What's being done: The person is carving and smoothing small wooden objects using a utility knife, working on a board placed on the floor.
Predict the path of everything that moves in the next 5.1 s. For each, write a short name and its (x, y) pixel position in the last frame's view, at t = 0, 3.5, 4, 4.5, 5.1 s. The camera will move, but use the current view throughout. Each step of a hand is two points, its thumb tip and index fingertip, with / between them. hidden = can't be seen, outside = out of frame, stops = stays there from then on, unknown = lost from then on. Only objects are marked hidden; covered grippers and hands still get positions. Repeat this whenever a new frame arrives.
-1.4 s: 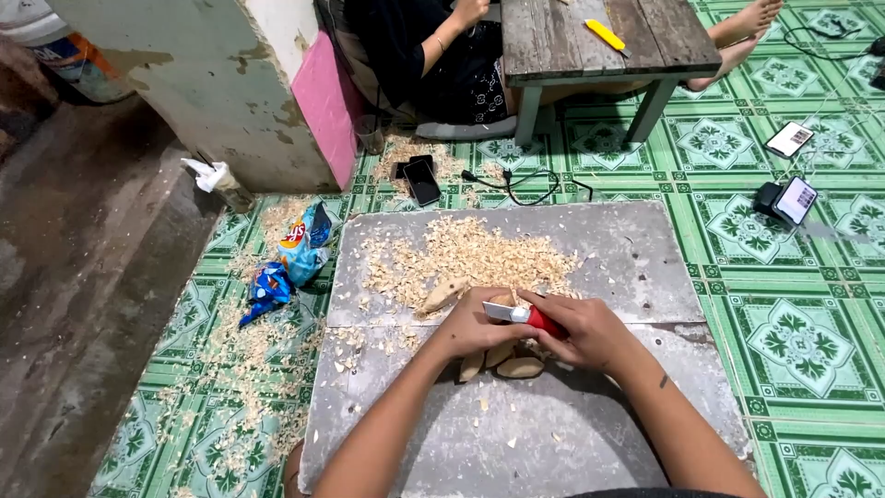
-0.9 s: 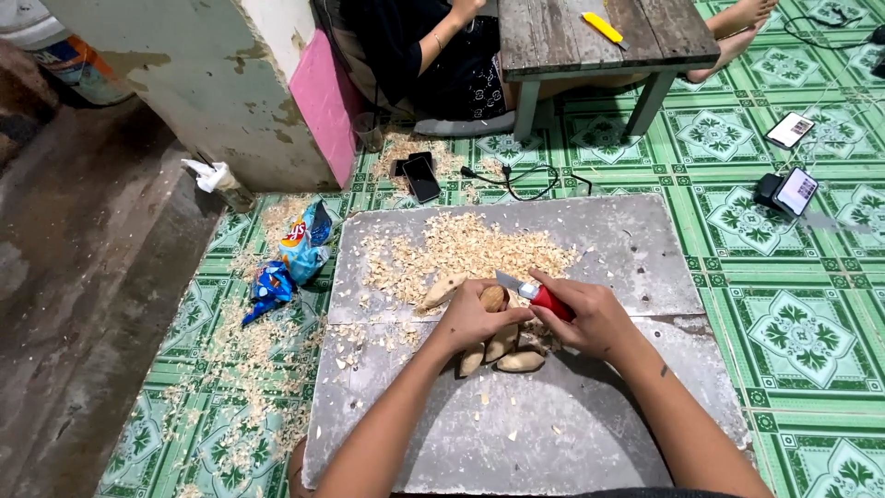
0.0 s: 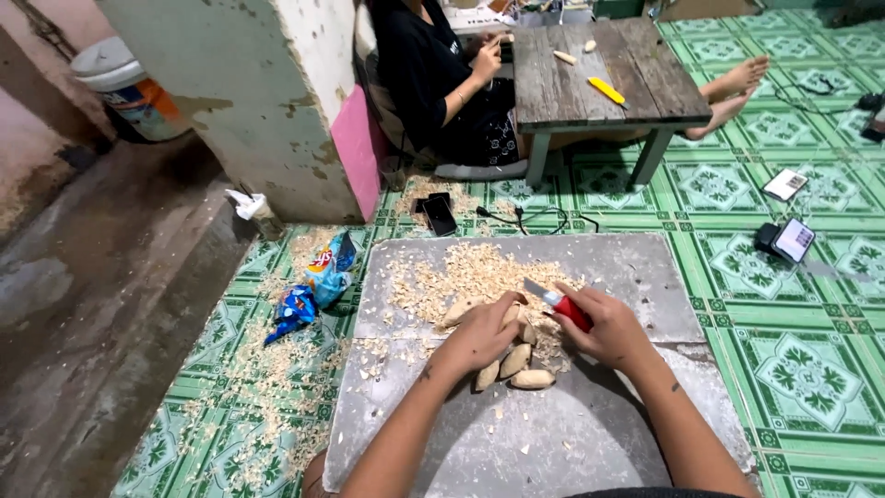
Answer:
red utility knife: (564, 306) (645, 457) (645, 457) (645, 457) (618, 380)
oval carved wooden piece: (510, 314) (503, 378) (503, 378) (503, 378) (521, 346)
left hand: (511, 325)/(518, 304) outside/(504, 465) outside/(500, 468) (526, 463)/(518, 434) (517, 355)/(519, 337)

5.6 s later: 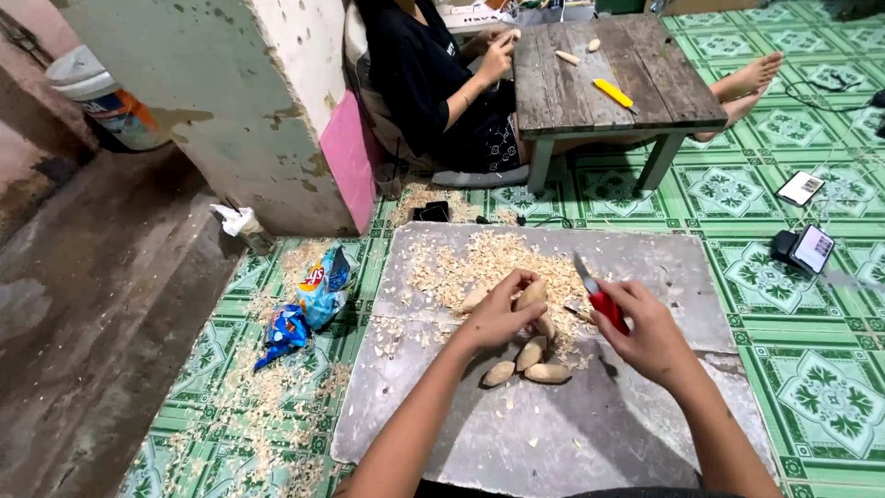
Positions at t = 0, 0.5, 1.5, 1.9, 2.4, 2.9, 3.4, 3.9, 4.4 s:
red utility knife: (602, 302) (573, 217) (552, 215) (548, 226) (548, 226) (551, 228) (553, 226) (552, 227) (556, 222)
oval carved wooden piece: (530, 295) (530, 225) (514, 223) (518, 235) (516, 234) (519, 233) (521, 232) (520, 229) (513, 232)
left hand: (541, 308)/(538, 281) (565, 246)/(552, 236) (546, 232)/(519, 241) (546, 252)/(527, 248) (545, 246)/(517, 248) (547, 253)/(528, 248) (547, 247)/(528, 242) (548, 252)/(530, 245) (549, 243)/(527, 245)
right hand: (595, 316)/(596, 282) (568, 245)/(563, 213) (556, 243)/(554, 217) (549, 256)/(545, 232) (552, 253)/(551, 229) (551, 256)/(548, 234) (555, 252)/(554, 230) (552, 253)/(549, 233) (556, 248)/(555, 226)

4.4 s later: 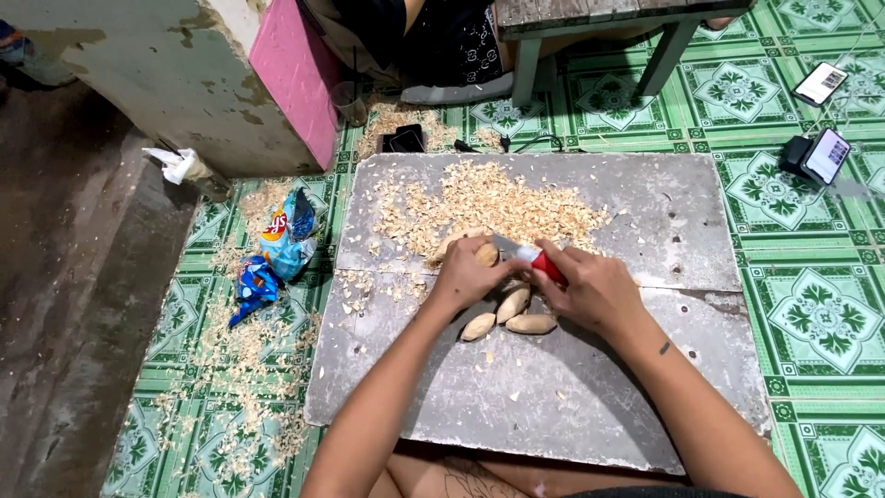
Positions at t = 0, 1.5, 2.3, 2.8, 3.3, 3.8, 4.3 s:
red utility knife: (542, 263) (534, 281) (532, 286) (528, 281) (529, 294) (542, 275) (732, 372)
oval carved wooden piece: (485, 256) (494, 271) (491, 272) (481, 270) (486, 282) (484, 266) (544, 307)
left hand: (531, 271)/(504, 268) (527, 293)/(502, 285) (526, 300)/(498, 290) (523, 288)/(485, 286) (524, 308)/(496, 301) (526, 280)/(494, 285) (545, 315)/(541, 290)
right hand: (539, 276)/(538, 245) (531, 291)/(522, 262) (529, 295)/(522, 265) (527, 293)/(525, 255) (526, 303)/(519, 270) (539, 288)/(542, 253) (723, 375)/(736, 324)

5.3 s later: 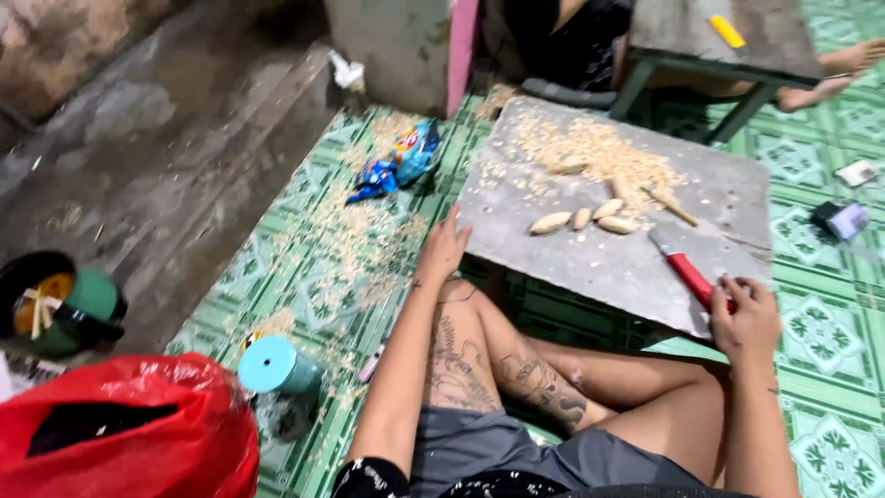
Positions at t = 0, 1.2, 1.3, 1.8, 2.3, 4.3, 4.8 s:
low grey board table: (615, 208) (607, 215) (618, 214) (614, 197) (610, 196) (599, 230) (599, 230)
left hand: (469, 229)/(457, 203) (450, 218)/(430, 226) (458, 216)/(438, 226) (447, 214)/(431, 228) (446, 223)/(429, 242) (514, 366)/(502, 353) (537, 371)/(508, 370)
right hand: (717, 290)/(724, 279) (734, 288)/(747, 286) (748, 290)/(763, 287) (763, 270)/(775, 262) (763, 271)/(775, 265) (513, 479)/(520, 457) unknown

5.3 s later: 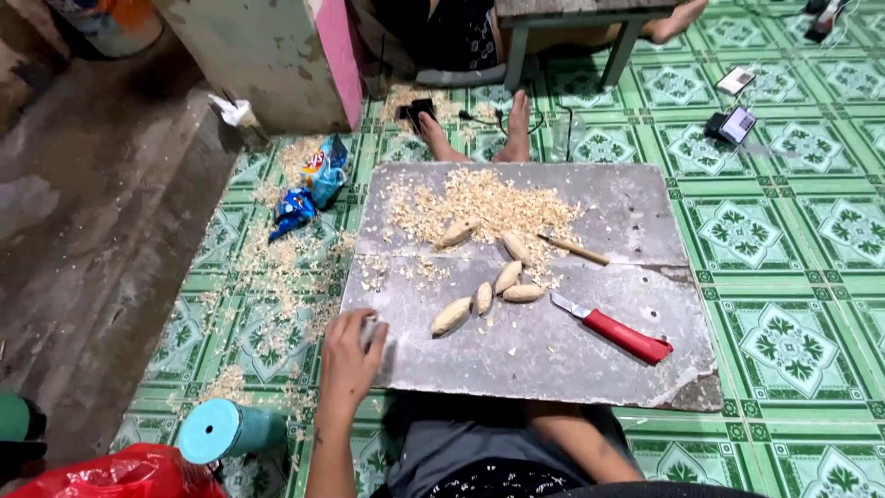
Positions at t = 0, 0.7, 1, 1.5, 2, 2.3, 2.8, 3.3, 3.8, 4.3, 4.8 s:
red utility knife: (618, 333) (618, 333) (618, 333) (618, 333) (579, 295) (568, 219) (535, 219) (530, 226) (530, 228) (532, 226) (529, 236)
oval carved wooden piece: (451, 315) (451, 315) (451, 315) (451, 315) (456, 268) (491, 218) (494, 211) (499, 214) stops
left hand: (383, 325)/(374, 312) (370, 319)/(340, 295) (370, 321)/(340, 296) (404, 309)/(374, 289) (468, 298)/(455, 287) (507, 260)/(501, 243) (515, 246)/(507, 244) (523, 256)/(511, 250) (521, 255)/(499, 255) (523, 253)/(502, 253) (524, 265)/(506, 254)
right hand: outside/(495, 497) (681, 348)/(689, 317) (682, 356)/(692, 322) (657, 327)/(667, 295) (578, 323)/(571, 299) (564, 251)/(559, 227) (527, 247)/(525, 228) (524, 258)/(516, 238) (523, 256)/(514, 239) (524, 256)/(519, 237) (527, 265)/(513, 235)

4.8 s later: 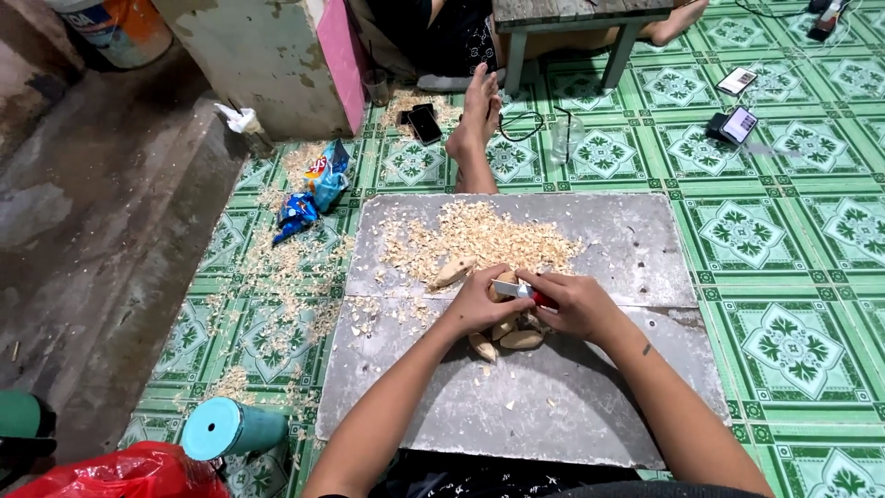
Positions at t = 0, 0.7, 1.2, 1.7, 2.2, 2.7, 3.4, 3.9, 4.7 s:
red utility knife: (535, 296) (535, 292) (533, 292) (534, 295) (535, 286) (533, 293) (542, 278) (540, 281) (532, 294)
left hand: (531, 310)/(512, 296) (524, 301)/(509, 300) (520, 300)/(505, 292) (525, 310)/(503, 303) (525, 296)/(499, 298) (527, 304)/(504, 305) (510, 284)/(510, 265) (512, 286)/(508, 266) (529, 316)/(512, 314)
right hand: (535, 305)/(520, 273) (534, 307)/(523, 264) (529, 306)/(521, 269) (533, 305)/(516, 271) (531, 300)/(520, 263) (530, 305)/(518, 269) (536, 290)/(535, 253) (535, 292)/(533, 258) (528, 309)/(521, 273)

